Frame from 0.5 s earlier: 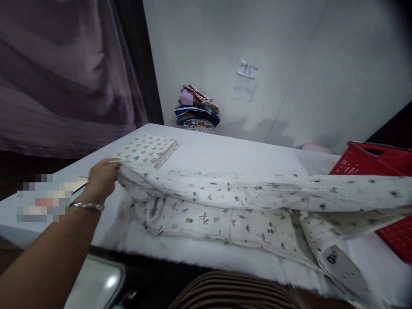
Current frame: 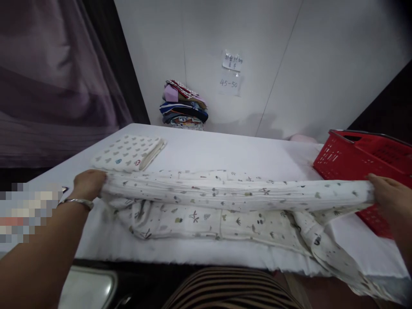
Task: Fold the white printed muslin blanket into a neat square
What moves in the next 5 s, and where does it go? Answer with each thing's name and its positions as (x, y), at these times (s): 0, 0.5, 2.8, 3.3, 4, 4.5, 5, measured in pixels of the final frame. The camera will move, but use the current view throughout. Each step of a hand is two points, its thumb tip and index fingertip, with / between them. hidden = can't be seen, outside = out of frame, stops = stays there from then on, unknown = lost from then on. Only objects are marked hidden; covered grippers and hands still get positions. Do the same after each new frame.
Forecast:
white printed muslin blanket: (235, 206) (238, 211) (233, 192) (233, 185) (233, 178) (239, 157) (251, 106)
right hand: (365, 178)/(366, 180) (350, 177)/(352, 179) (340, 167)/(340, 166) unknown

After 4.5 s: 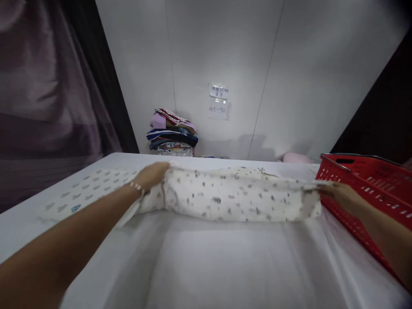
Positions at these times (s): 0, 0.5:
white printed muslin blanket: (229, 195) (233, 142)
left hand: (161, 170)/(167, 169) (133, 99)/(139, 98)
right hand: (319, 184)/(319, 184) (373, 139)/(375, 137)

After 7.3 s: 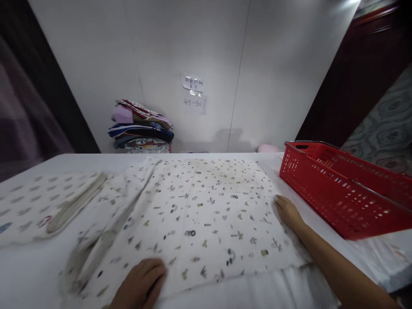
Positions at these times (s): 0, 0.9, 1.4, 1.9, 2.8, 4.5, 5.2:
white printed muslin blanket: (190, 219) (186, 216) (184, 211) (184, 210) (185, 208) (201, 214) (183, 206)
right hand: (278, 204)/(273, 202) (322, 255)/(323, 261) (321, 238)/(325, 245) (314, 250)/(321, 256) (331, 251)/(325, 247) unknown

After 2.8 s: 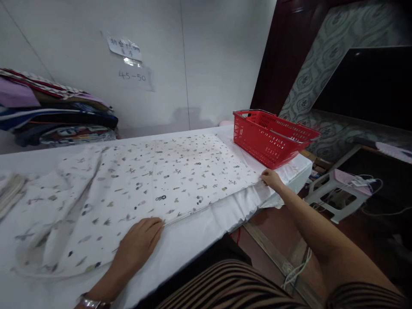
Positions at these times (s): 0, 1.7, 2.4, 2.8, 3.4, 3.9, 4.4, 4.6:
white printed muslin blanket: (147, 182) (164, 182) (144, 179) (142, 179) (120, 184) (101, 187) stops
left hand: (161, 230)/(164, 225) (20, 270)/(16, 269) (49, 230)/(20, 228) outside outside outside outside outside

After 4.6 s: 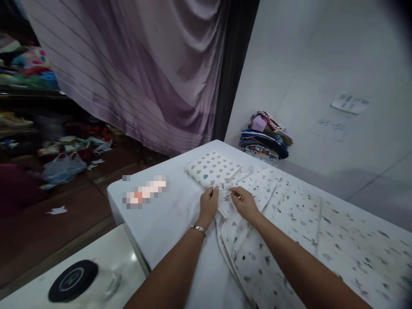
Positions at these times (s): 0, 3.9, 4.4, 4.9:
white printed muslin blanket: (309, 233) (269, 213) (252, 209) (258, 212)
left hand: (219, 188)/(217, 198) (165, 192)/(170, 190) (171, 196)/(175, 191) (169, 194)/(174, 190)
right hand: (233, 194)/(229, 190) (270, 134)/(270, 129) (241, 157)/(241, 154) (228, 173)/(225, 173)

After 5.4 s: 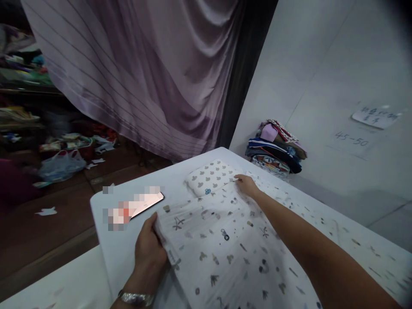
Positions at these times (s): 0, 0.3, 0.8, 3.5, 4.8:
white printed muslin blanket: (274, 240) (274, 238) (270, 236) outside outside
right hand: (239, 182)/(234, 178) (249, 179)/(244, 175) (244, 175)/(240, 173) outside outside

